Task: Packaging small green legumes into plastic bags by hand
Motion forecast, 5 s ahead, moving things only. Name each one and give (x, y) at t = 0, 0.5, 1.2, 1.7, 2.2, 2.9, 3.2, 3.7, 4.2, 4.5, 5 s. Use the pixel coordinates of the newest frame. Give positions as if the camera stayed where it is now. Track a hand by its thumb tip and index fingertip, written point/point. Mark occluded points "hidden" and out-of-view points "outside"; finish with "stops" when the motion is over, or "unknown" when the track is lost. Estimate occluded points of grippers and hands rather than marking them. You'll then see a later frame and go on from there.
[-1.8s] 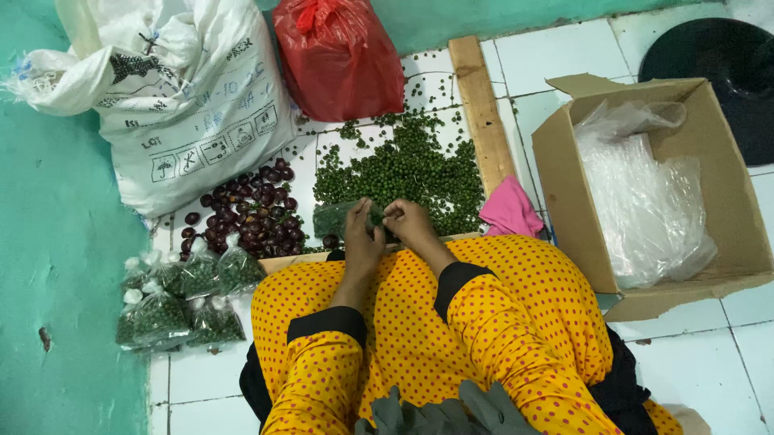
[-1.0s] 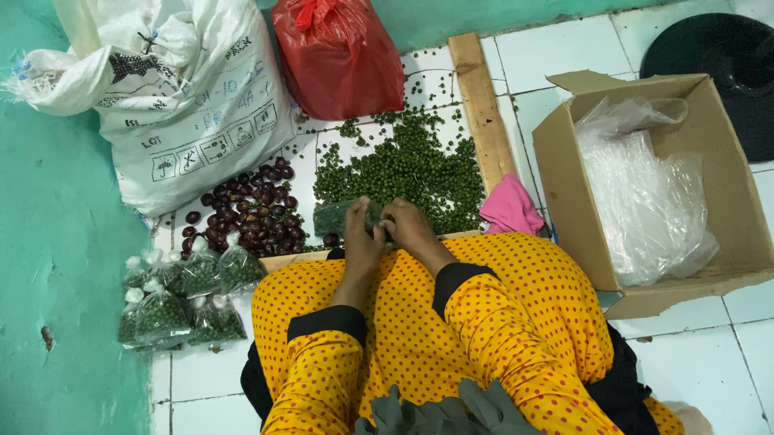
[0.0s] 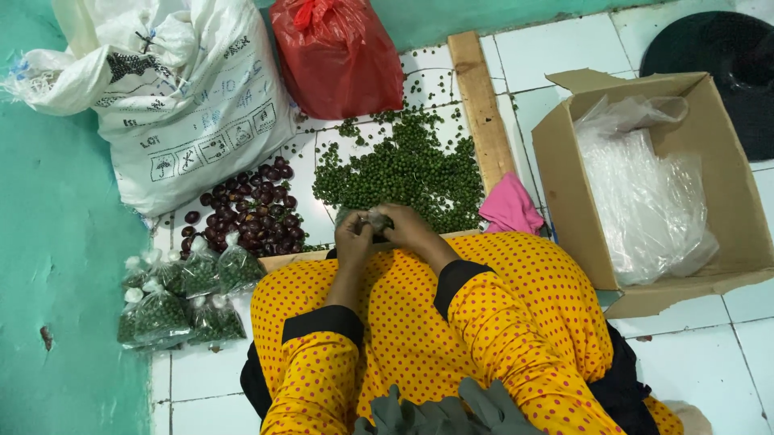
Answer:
clear plastic bag of green legumes: (366, 225) (371, 219) (376, 218) (381, 220) (382, 225) (387, 226) (388, 225) (387, 227) (390, 227) (396, 225) (389, 230)
left hand: (368, 226)/(370, 215) (386, 213)/(361, 194) (380, 213)/(382, 214) (390, 216)/(390, 219) (385, 219)/(382, 233) (393, 222)/(389, 228) (392, 225)/(387, 229) (391, 227)/(390, 226) (398, 226)/(400, 219) (411, 233)/(410, 226) (391, 225)/(398, 225)
right hand: (384, 227)/(373, 212) (380, 214)/(379, 213) (381, 208)/(383, 207) (383, 206)/(382, 203) (386, 206)/(384, 202) (397, 199)/(391, 197) (390, 196)/(392, 192) (381, 213)/(379, 206) (385, 193)/(389, 201) (391, 194)/(383, 190) (391, 216)/(389, 182)

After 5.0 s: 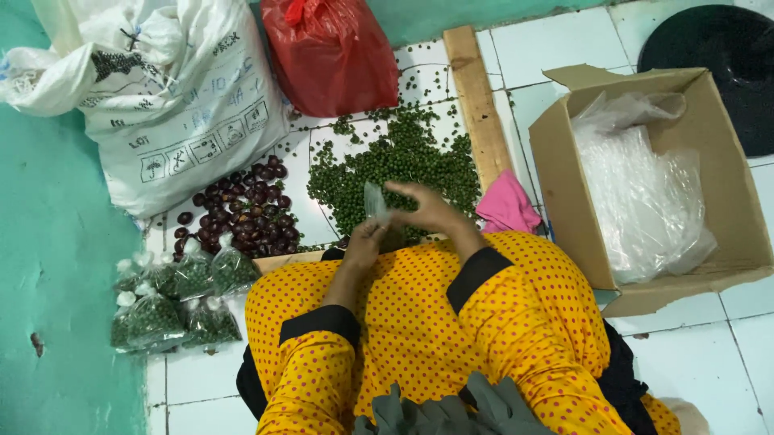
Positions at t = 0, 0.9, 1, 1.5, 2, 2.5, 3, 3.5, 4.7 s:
clear plastic bag of green legumes: (386, 230) (384, 227) (387, 227) (374, 227) (375, 234) (401, 226) (387, 232) (380, 235) (394, 225)
left hand: (389, 225)/(395, 224) (381, 216)/(392, 216) (384, 214)/(394, 216) (370, 209)/(380, 207) (344, 203)/(350, 199) (366, 201)/(364, 197) (343, 201)/(341, 201) (373, 211)/(382, 200) (354, 195)/(373, 196)
right hand: (388, 216)/(386, 181) (370, 218)/(365, 211) (374, 208)/(366, 206) (369, 234)/(368, 200) (370, 234)/(369, 233) (395, 226)/(390, 219) (380, 233)/(373, 233) (375, 230)/(372, 233) (388, 222)/(381, 215)

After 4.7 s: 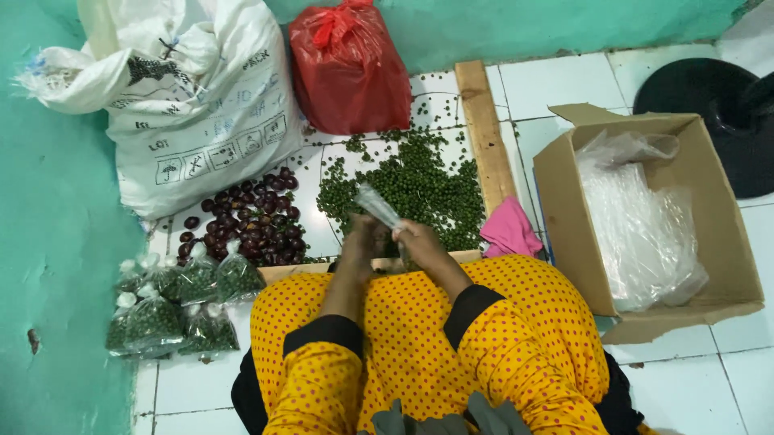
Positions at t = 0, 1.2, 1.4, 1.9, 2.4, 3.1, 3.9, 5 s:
clear plastic bag of green legumes: (403, 242) (388, 252) (398, 246) (376, 248) (392, 239) (395, 240) (377, 239) (393, 201)
left hand: (367, 210)/(384, 212) (340, 215)/(353, 208) (353, 213)/(369, 212) (359, 215)/(370, 218) (395, 232)/(403, 240) (397, 237)/(403, 245) (357, 231)/(360, 224) (373, 213)/(370, 214)
right hand: (397, 238)/(390, 231) (382, 245)/(374, 238) (395, 241)/(386, 236) (375, 240)/(381, 229) (380, 239)/(392, 225) (405, 224)/(405, 214) (399, 231)/(396, 225) (379, 239)/(376, 225)

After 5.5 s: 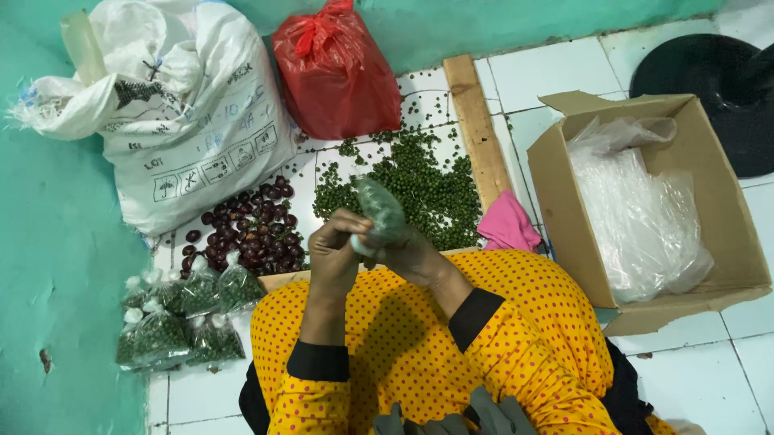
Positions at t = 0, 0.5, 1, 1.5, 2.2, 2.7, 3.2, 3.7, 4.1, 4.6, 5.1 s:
clear plastic bag of green legumes: (380, 213) (412, 233) (400, 256) (386, 231) (380, 239) (385, 240) (382, 240) (385, 238) (390, 239) (393, 248) (384, 256)
left hand: (370, 233)/(364, 234) (373, 225)/(371, 224) (372, 235)/(369, 230) (377, 224)/(373, 217) (382, 219)/(379, 214) (388, 226)/(388, 221) (378, 220)/(382, 221) (379, 222)/(377, 216) (383, 227)/(385, 220) (383, 229)/(381, 224) (373, 227)/(369, 223)
right hand: (372, 252)/(362, 231) (406, 223)/(399, 225) (392, 239)/(386, 233) (396, 218)/(390, 213) (387, 225)/(386, 223) (393, 222)/(391, 216) (386, 221)/(383, 220) (390, 219)/(391, 218) (383, 223)/(387, 203) (374, 255)/(379, 227) (368, 269)/(380, 262)

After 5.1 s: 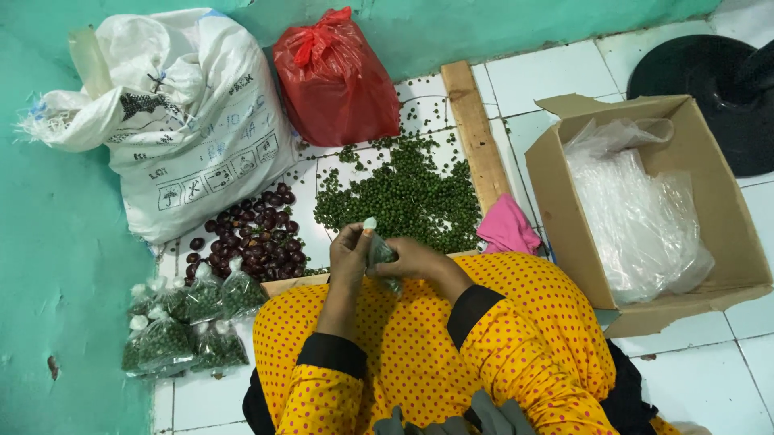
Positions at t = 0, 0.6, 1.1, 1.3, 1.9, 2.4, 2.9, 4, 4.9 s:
clear plastic bag of green legumes: (383, 259) (369, 244) (375, 238) (362, 251) (241, 289) (219, 326) (228, 319) hidden hidden
left hand: (371, 230)/(368, 227) (373, 240)/(363, 225) (353, 259)/(349, 238) (356, 266)/(347, 249) (246, 300)/(233, 296) (216, 339)/(205, 354) (224, 337)/(217, 349) (593, 195)/(596, 194) (592, 170)/(589, 173)
right hand: (367, 272)/(380, 265) (373, 266)/(365, 223) (381, 239)/(384, 215) (360, 248)/(360, 230) (231, 278)/(237, 265) (211, 333)/(205, 309) (209, 329)/(211, 317) (638, 208)/(636, 206) (581, 207)/(586, 205)

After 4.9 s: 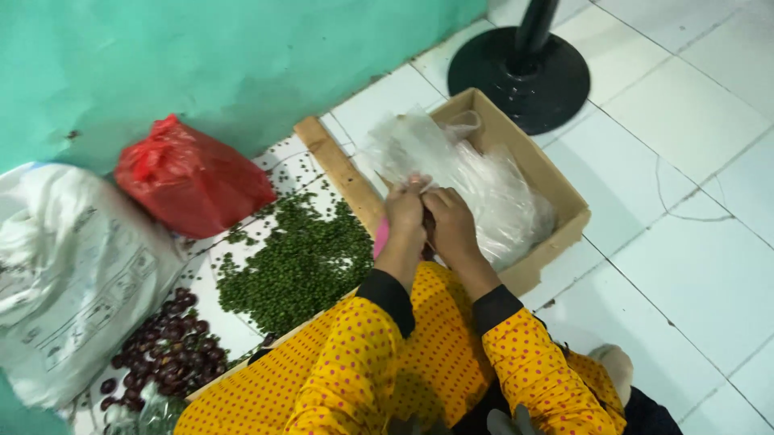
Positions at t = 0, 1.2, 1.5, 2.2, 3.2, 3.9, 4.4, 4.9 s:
empty clear plastic bag: (409, 151) (434, 173) (393, 174) (268, 273) (261, 306) (250, 312) (212, 326) (248, 314)
left hand: (423, 174)/(425, 176) (447, 190)/(453, 183) (394, 180)/(401, 177) (222, 297)/(216, 298) (283, 301)/(282, 305) (266, 301)/(260, 296) (192, 327)/(181, 316) (260, 306)/(238, 294)
right hand: (422, 209)/(423, 206) (490, 190)/(484, 180) (462, 180)/(457, 171) (315, 252)/(314, 228) (278, 298)/(285, 286) (282, 299)/(271, 280) (318, 271)/(308, 258) (316, 277)/(309, 272)

